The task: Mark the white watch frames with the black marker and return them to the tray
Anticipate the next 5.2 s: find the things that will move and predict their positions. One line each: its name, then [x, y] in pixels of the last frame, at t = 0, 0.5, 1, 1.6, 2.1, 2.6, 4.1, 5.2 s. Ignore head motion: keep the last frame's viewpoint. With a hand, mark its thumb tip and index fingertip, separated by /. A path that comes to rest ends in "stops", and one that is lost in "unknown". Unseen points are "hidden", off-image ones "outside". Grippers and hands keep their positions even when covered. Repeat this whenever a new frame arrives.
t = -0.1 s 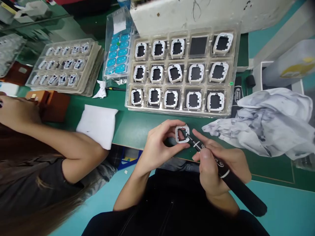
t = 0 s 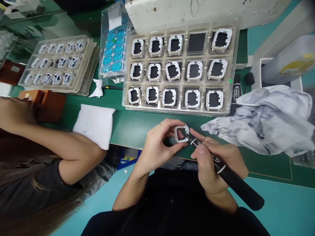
black marker: [222, 170] [222, 169] [222, 169] [221, 171] [221, 172] [223, 171] [239, 178] [217, 170]
white watch frame: [182, 134] [183, 135] [183, 136] [183, 137] [183, 137] [182, 138] [170, 127] hidden
left hand: [189, 142]/[186, 127] [189, 143]/[187, 127] [189, 142]/[187, 129] [187, 143]/[186, 130] [186, 143]/[187, 130] [186, 144]/[186, 130] [182, 136]/[175, 114] [210, 53]/[219, 44]
right hand: [195, 148]/[197, 156] [193, 144]/[196, 147] [194, 141]/[195, 147] [193, 143]/[195, 146] [193, 143]/[196, 150] [194, 142]/[197, 149] [214, 151]/[217, 156] [202, 146]/[205, 154]

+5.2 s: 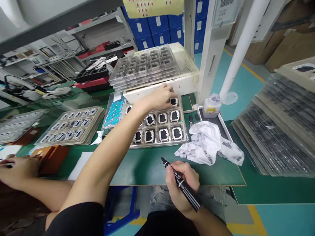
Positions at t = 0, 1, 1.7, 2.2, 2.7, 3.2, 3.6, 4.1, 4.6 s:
black marker: [181, 184] [180, 180] [179, 179] [180, 181] [178, 184] [177, 185] [178, 185] [184, 185] [190, 187]
white watch frame: [173, 102] [159, 161] [160, 163] [161, 163] [160, 163] [159, 164] [159, 164] [158, 163] [146, 148]
left hand: [171, 106]/[175, 101] [166, 167]/[158, 155] [165, 169]/[160, 156] [165, 169]/[160, 156] [165, 170]/[160, 157] [164, 170]/[159, 158] [165, 171]/[159, 157] [168, 174]/[160, 156] [154, 152]/[149, 141]
right hand: [169, 167]/[170, 172] [164, 168]/[166, 175] [162, 167]/[163, 167] [163, 167]/[162, 166] [164, 168]/[160, 167] [162, 167]/[160, 168] [155, 168]/[160, 167] [165, 169]/[163, 175] [174, 170]/[175, 169]

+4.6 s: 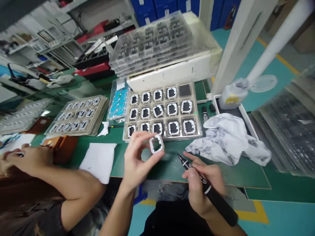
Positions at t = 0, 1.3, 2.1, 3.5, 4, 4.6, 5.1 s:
black marker: [207, 189] [200, 185] [196, 184] [192, 185] [193, 188] stops
white watch frame: [157, 144] [189, 87] [188, 85] hidden hidden hidden hidden
clear plastic tray of watch frames: [160, 111] [160, 111] [154, 107] hidden [146, 37] [148, 35] [147, 32]
left hand: [165, 148]/[159, 135] [155, 139]/[158, 141] [137, 122]/[136, 128] unknown
right hand: [187, 168]/[189, 168] [184, 166]/[184, 169] [181, 166]/[183, 173] [180, 169]/[179, 176] stops

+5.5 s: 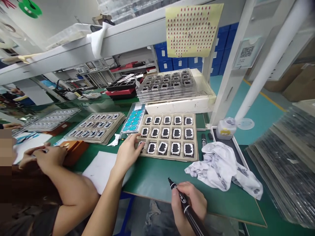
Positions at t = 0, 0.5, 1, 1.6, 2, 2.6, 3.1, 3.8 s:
white watch frame: [141, 146] [141, 146] [141, 147] [154, 162] [155, 161] [162, 173] [170, 177] [169, 178]
left hand: [143, 142]/[142, 138] [142, 145]/[142, 142] [143, 146]/[140, 144] [158, 159]/[159, 157] [161, 157]/[161, 155] [169, 182]/[165, 166] [175, 189]/[174, 174] [175, 188]/[175, 175]

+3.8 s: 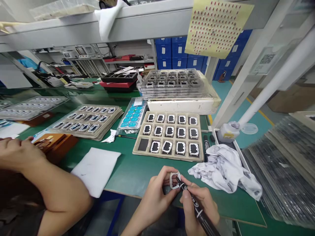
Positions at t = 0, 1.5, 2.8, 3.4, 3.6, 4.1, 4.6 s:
black marker: [197, 207] [204, 207] [200, 203] [199, 205] [198, 206] [200, 208] [203, 209]
white watch frame: [175, 180] [169, 176] [172, 178] [172, 180] stops
left hand: [178, 189]/[178, 176] [178, 184]/[170, 169] [178, 187]/[174, 173] [178, 187]/[173, 173] [178, 188]/[172, 173] [178, 188]/[173, 174] [184, 195]/[171, 175]
right hand: [186, 190]/[185, 192] [185, 185]/[188, 187] [179, 183]/[181, 184] [179, 182]/[179, 187] [179, 182]/[179, 188] [179, 183]/[178, 187] [179, 185]/[181, 194]

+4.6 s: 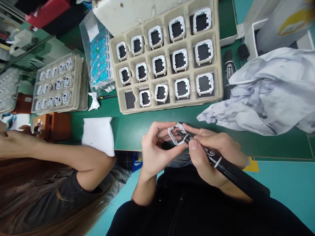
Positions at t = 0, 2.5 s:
white watch frame: [177, 134] [127, 102]
white watch frame: [145, 98] [175, 128]
left hand: [194, 146]/[176, 127] [188, 140]/[176, 119]
right hand: [187, 139]/[189, 150] [192, 147]/[195, 153]

